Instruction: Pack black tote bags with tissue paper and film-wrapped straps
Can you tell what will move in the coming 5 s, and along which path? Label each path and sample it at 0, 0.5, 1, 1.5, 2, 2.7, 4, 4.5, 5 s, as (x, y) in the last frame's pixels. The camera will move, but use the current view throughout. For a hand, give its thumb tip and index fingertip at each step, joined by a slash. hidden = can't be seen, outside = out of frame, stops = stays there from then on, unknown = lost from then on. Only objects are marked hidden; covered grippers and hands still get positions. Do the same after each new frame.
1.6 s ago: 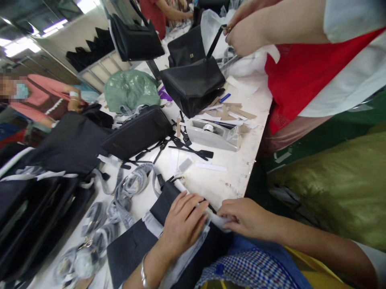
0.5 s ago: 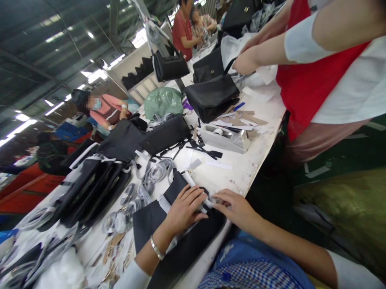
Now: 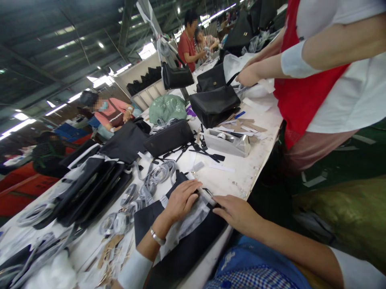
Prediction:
black tote bag with film-wrapped flap: (178, 229) (177, 223) (179, 213) (179, 215) (174, 220) (174, 229) (173, 236) (166, 253) (156, 258)
white foam padding strip: (204, 193) (200, 192) (199, 188) (206, 194) (211, 203) (212, 208) (207, 211) hidden hidden
left hand: (197, 196)/(202, 185) (191, 187)/(193, 182) (182, 171)/(184, 172) (189, 171)/(190, 170) (209, 217)/(212, 199) (209, 213)/(212, 201) (157, 227)/(152, 212) outside outside
right hand: (213, 210)/(211, 201) (212, 207)/(212, 201) (191, 182)/(192, 186) (197, 190)/(195, 195) (220, 235)/(216, 208) (223, 212)/(220, 207) (216, 236)/(202, 218) unknown

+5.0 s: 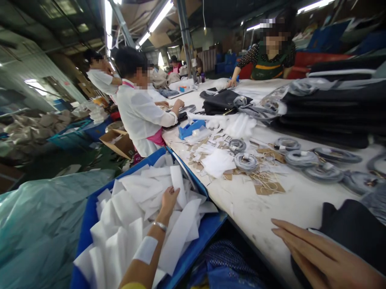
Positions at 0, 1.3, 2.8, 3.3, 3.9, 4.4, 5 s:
black tote bag with film-wrapped flap: (350, 245) outside outside outside outside outside outside
white foam padding strip: (178, 185) (311, 169) (373, 209) (382, 215) outside outside (370, 242)
left hand: (182, 186)/(178, 188) (323, 187)/(318, 187) (340, 221)/(328, 221) (304, 252)/(319, 265) (341, 279)/(339, 282) (303, 260)/(317, 260) (294, 250)/(290, 258)
right hand: (292, 256)/(275, 234) (377, 208)/(371, 204) outside outside outside outside outside

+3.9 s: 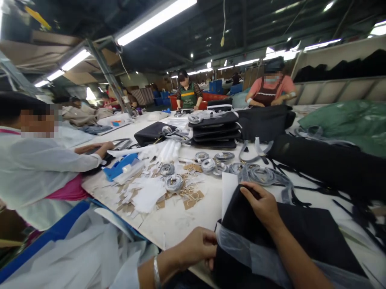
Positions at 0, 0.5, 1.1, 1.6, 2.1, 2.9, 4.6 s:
black tote bag with film-wrapped flap: (277, 249) (274, 251) (272, 257) (268, 258) (252, 233) (239, 215) (242, 227)
white foam padding strip: (227, 195) (227, 203) (219, 222) (219, 219) (219, 215) (225, 211) (238, 216)
left hand: (225, 256)/(228, 259) (212, 257)/(220, 249) (202, 253)/(201, 263) (212, 252)/(217, 252) (211, 252)/(215, 251) (210, 245)/(216, 248) (208, 228)/(220, 230)
right hand: (243, 189)/(242, 186) (244, 188)/(243, 185) (242, 190)/(241, 188) (232, 191)/(229, 186) (223, 191)/(219, 192) (221, 189)/(222, 192) (257, 195)/(247, 184)

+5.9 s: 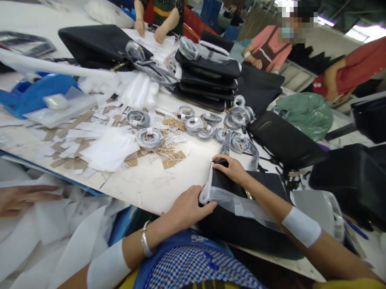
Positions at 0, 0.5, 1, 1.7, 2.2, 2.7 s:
black tote bag with film-wrapped flap: (247, 209) (248, 211) (230, 194) (240, 199) (252, 218) (227, 203)
white foam padding strip: hidden (301, 224) (283, 225) (283, 219) hidden hidden
white foam padding strip: (208, 185) (210, 181) (196, 149) (199, 162) (202, 177) (192, 198)
left hand: (214, 203)/(205, 196) (213, 201)/(206, 197) (190, 165)/(181, 156) (203, 175)/(192, 167) (203, 197)/(205, 187) (196, 190)/(203, 174)
right hand: (214, 165)/(213, 157) (306, 236)/(304, 224) (270, 259)/(288, 251) (278, 250)/(278, 232) unknown

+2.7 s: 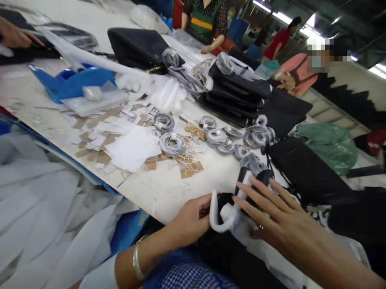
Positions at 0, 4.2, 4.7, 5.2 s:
black tote bag with film-wrapped flap: (265, 241) (277, 218) (276, 210) (275, 216)
white foam padding strip: (222, 223) (235, 195) stops
left hand: (229, 216)/(233, 197) (229, 199)/(230, 200) (231, 205)/(236, 195) (227, 194)/(232, 197)

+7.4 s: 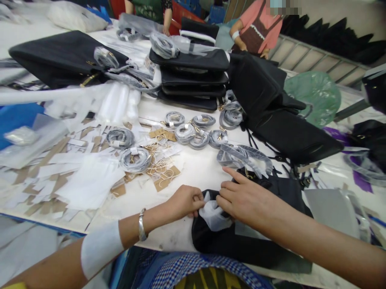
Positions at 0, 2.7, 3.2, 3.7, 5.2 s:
white foam padding strip: (209, 210) (206, 180) (206, 180) (203, 184) hidden

